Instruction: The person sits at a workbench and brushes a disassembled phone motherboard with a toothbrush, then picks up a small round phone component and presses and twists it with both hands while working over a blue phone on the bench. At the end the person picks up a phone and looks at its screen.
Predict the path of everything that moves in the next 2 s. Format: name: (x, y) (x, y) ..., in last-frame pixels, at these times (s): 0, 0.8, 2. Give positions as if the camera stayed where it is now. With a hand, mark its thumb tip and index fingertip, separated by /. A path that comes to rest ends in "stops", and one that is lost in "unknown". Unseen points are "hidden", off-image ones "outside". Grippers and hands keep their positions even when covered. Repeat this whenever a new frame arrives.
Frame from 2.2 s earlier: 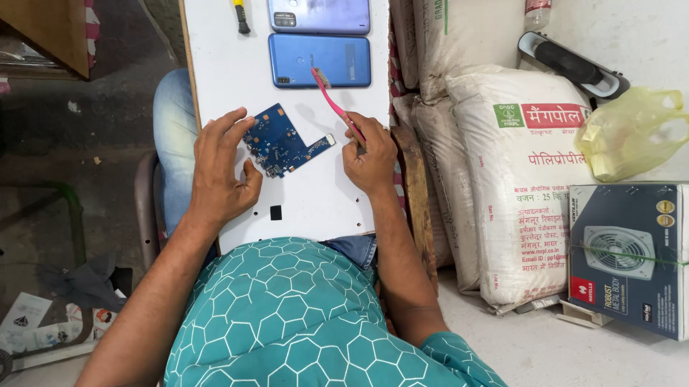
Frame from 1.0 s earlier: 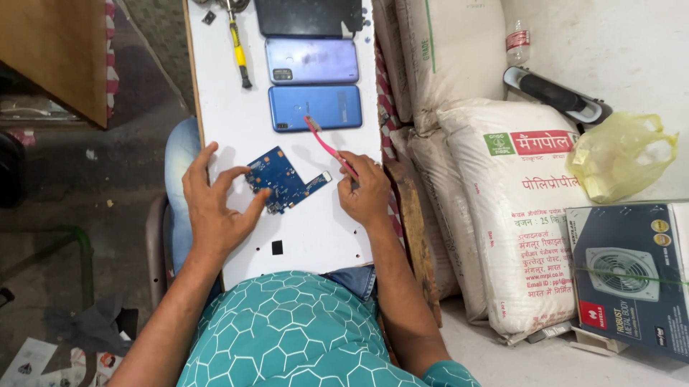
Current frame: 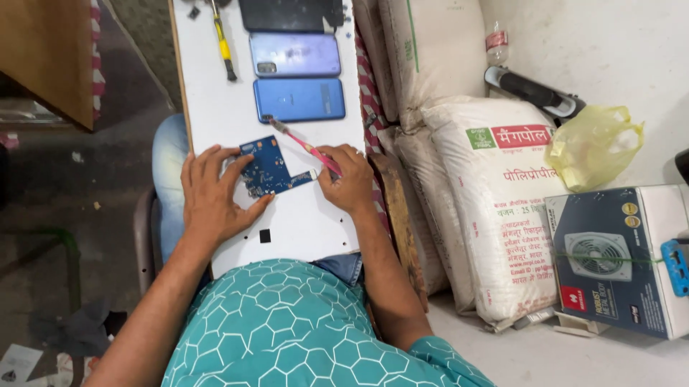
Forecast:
pink toothbrush: (306, 146) (308, 147) (291, 146)
left hand: (271, 199)/(251, 156) (261, 186)/(247, 148) (260, 186)/(248, 154)

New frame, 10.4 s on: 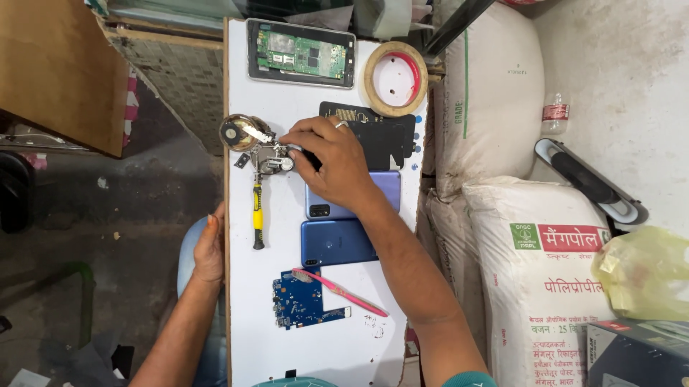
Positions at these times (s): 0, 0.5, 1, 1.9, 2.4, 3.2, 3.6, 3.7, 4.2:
metal clamp stand with round base: (256, 143) (261, 140) (270, 137) (271, 135) (260, 169) stops
left hand: (213, 203)/(246, 179) (272, 187)/(225, 132) (285, 172)/(253, 129) (287, 169)/(238, 118) (290, 179)/(263, 143) (303, 208)/(298, 205) (306, 211)/(299, 204) (302, 210)/(294, 201) (286, 208)/(280, 197)
right hand: (294, 154)/(285, 144) (293, 151)/(288, 142) (307, 146)/(295, 134) (304, 141)/(304, 135) (319, 149)/(318, 144) (313, 205)/(311, 197) (320, 200)/(315, 189) (322, 197)/(317, 184) (318, 198)/(312, 188)

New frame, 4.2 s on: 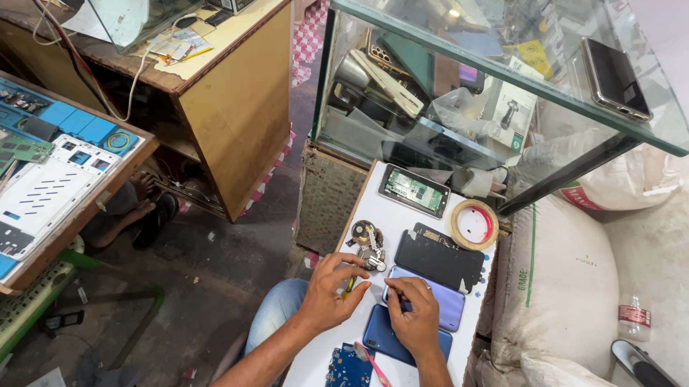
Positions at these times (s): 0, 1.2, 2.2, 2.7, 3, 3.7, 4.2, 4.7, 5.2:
metal clamp stand with round base: (369, 245) (369, 245) (369, 245) (369, 245) (362, 262) stops
left hand: (368, 285)/(366, 275) (340, 303)/(329, 279) (342, 306)/(334, 279) (334, 259)/(318, 227) (372, 299)/(352, 232) (375, 295)/(356, 228) (369, 305)/(344, 238) (364, 299)/(344, 239) (366, 299)/(343, 240)

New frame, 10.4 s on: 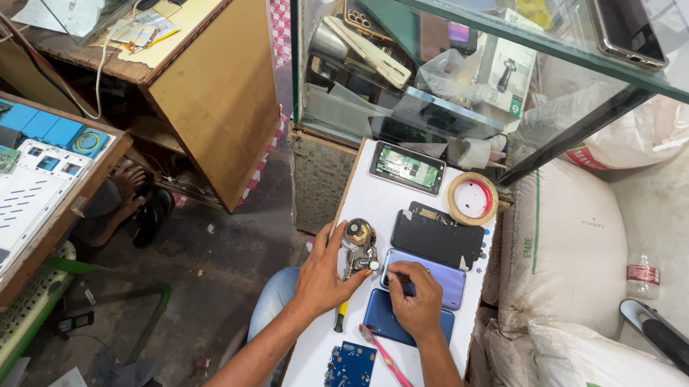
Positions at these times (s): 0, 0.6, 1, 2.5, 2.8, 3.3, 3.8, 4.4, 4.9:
metal clamp stand with round base: (360, 247) (360, 241) (359, 242) (357, 234) (356, 233) (358, 234) (356, 234) (360, 236) (360, 241)
left hand: (368, 274)/(340, 221) (368, 267)/(340, 218) (367, 271)/(340, 219) (360, 262)/(342, 213) (360, 264)/(341, 214) (344, 224)/(355, 205) (348, 220)/(353, 208) (348, 227)/(352, 219) (343, 235)/(348, 227)

